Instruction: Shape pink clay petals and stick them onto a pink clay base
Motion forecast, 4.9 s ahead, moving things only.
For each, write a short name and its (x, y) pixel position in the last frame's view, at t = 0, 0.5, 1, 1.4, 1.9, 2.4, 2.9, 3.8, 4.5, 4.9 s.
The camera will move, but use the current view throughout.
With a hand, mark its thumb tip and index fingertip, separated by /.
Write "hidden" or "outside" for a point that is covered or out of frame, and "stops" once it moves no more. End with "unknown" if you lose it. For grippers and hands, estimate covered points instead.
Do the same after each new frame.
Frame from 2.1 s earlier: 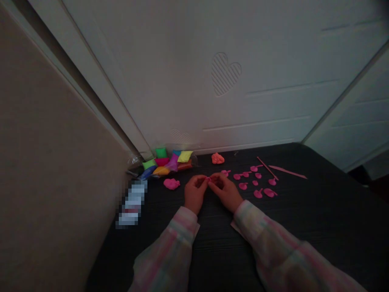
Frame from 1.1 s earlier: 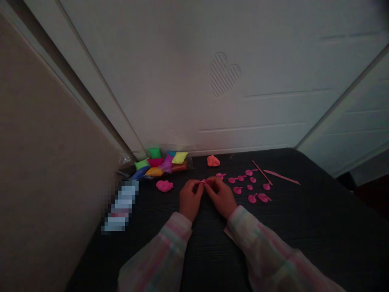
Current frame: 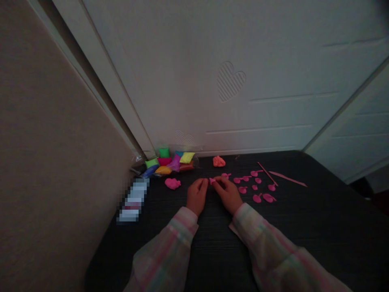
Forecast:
left hand: (208, 182)/(212, 185) (209, 182)/(210, 182) (208, 182)/(210, 182) (209, 184)/(211, 183) (210, 183)/(211, 180) (211, 183)/(212, 180) (209, 185)/(212, 179) (208, 186)/(212, 183) (211, 188)/(213, 188) (213, 188)/(211, 189)

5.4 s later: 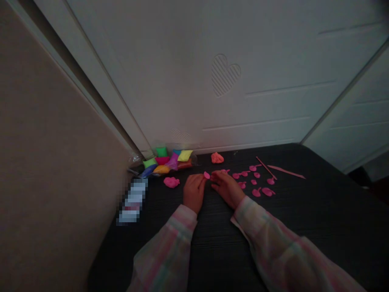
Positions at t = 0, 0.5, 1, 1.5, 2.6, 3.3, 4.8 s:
right hand: (217, 173)/(216, 173) (217, 174)/(216, 174) (217, 173)/(216, 173) (217, 174)/(216, 174) (211, 178)/(210, 177) (212, 178)/(211, 175) (209, 181)/(209, 177)

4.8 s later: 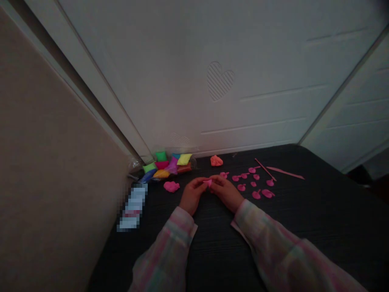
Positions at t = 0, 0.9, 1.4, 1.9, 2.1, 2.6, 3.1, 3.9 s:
left hand: (208, 185)/(207, 180) (207, 183)/(207, 182) (206, 183)/(206, 183) (207, 184)/(207, 181) (207, 183)/(207, 181) (205, 182)/(205, 179) (205, 181)/(205, 180) (182, 184)/(183, 186)
right hand: (209, 184)/(208, 181) (209, 185)/(208, 180) (209, 185)/(207, 182) (210, 182)/(210, 182) (210, 182)/(210, 182) (211, 181)/(211, 182) (211, 181)/(211, 181) (215, 184)/(216, 184)

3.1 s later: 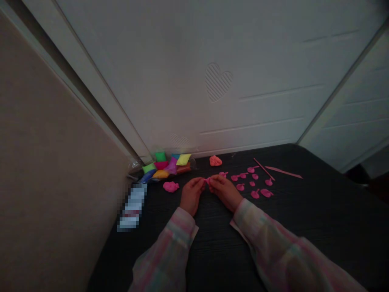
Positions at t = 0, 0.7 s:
left hand: (204, 181)/(204, 180) (181, 184)/(183, 186)

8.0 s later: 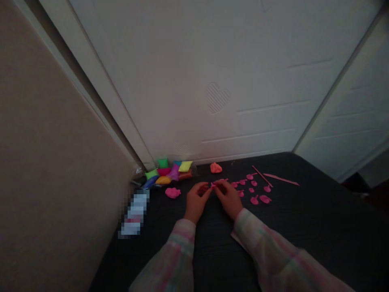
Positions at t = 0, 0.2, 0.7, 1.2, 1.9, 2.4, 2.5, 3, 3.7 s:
left hand: (211, 190)/(208, 184) (210, 192)/(210, 188) (209, 193)/(210, 190) (209, 191)/(211, 191) (209, 191)/(211, 193) (209, 190)/(210, 191) (209, 190)/(210, 191) (209, 190)/(212, 194) (209, 190)/(212, 195)

